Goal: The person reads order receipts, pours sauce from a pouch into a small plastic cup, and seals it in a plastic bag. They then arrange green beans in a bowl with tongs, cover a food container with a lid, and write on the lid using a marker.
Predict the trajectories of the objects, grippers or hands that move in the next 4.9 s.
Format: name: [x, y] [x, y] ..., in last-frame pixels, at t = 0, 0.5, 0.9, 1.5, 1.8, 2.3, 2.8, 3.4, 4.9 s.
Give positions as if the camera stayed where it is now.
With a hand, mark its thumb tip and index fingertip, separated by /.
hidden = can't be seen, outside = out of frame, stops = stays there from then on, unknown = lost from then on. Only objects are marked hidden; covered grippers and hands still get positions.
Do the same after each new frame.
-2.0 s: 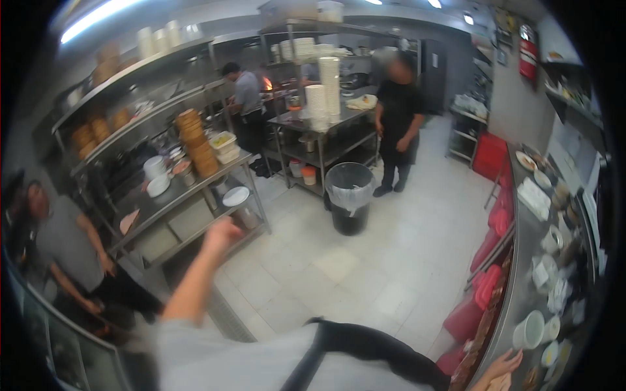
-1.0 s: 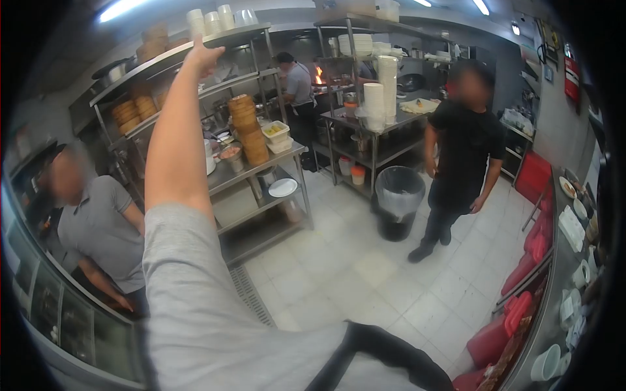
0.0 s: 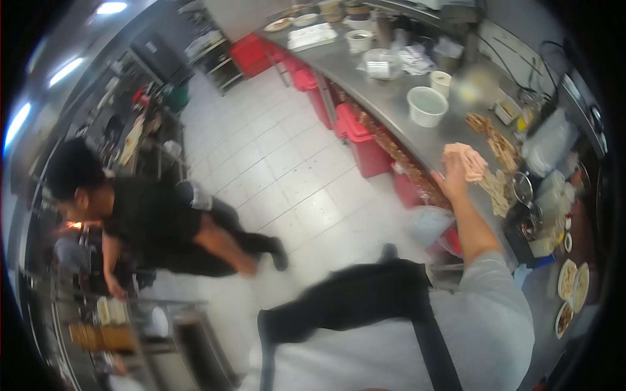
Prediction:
round white food container with clear lid: [426, 106] [426, 106] [426, 106] [429, 107] [441, 120] stops
black marker pen: hidden hidden hidden hidden hidden hidden hidden [597, 233] [498, 83]
left hand: [299, 321]/[295, 317] [317, 265]/[311, 259] [331, 210]/[323, 199] [432, 118]/[452, 109] [454, 133]/[467, 116] [411, 115]/[415, 104] [422, 122]/[424, 119] [443, 121]/[447, 117] [444, 135]/[441, 134]
right hand: [437, 172]/[446, 154] [407, 95]/[426, 71] [414, 115]/[426, 91] [564, 70]/[562, 63] unknown

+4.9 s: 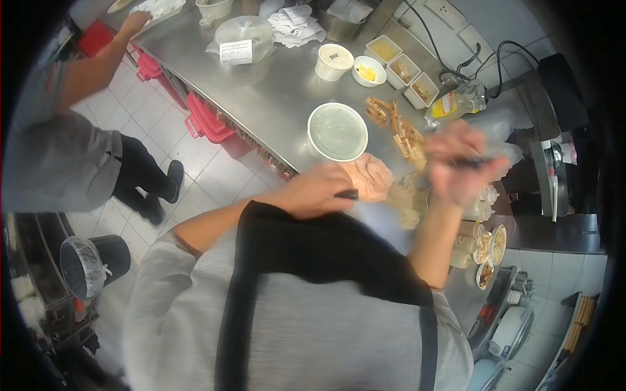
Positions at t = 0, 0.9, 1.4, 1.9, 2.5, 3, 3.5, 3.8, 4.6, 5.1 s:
black marker pen: [469, 162] [353, 131] [358, 131] [360, 133] [364, 133] [368, 132] [376, 149] [367, 169] [462, 204] hidden
black marker cap: [346, 195] [325, 178] [326, 179] [325, 179] [324, 178] [324, 177] [323, 154] [334, 170] [431, 176] hidden
left hand: [348, 207]/[341, 196] [325, 188]/[316, 172] [326, 189]/[319, 170] [325, 190]/[321, 169] [325, 189]/[320, 170] [326, 188]/[321, 169] [325, 168]/[324, 153] [330, 181]/[325, 167] [418, 191]/[437, 141] [271, 105]/[260, 89]
right hand: [498, 149]/[466, 138] [343, 114]/[345, 125] [349, 116]/[351, 127] [353, 116]/[354, 128] [357, 117]/[360, 127] [365, 117]/[366, 128] [374, 129]/[375, 141] [359, 156]/[369, 145] [457, 208]/[471, 215] [557, 184]/[559, 182]

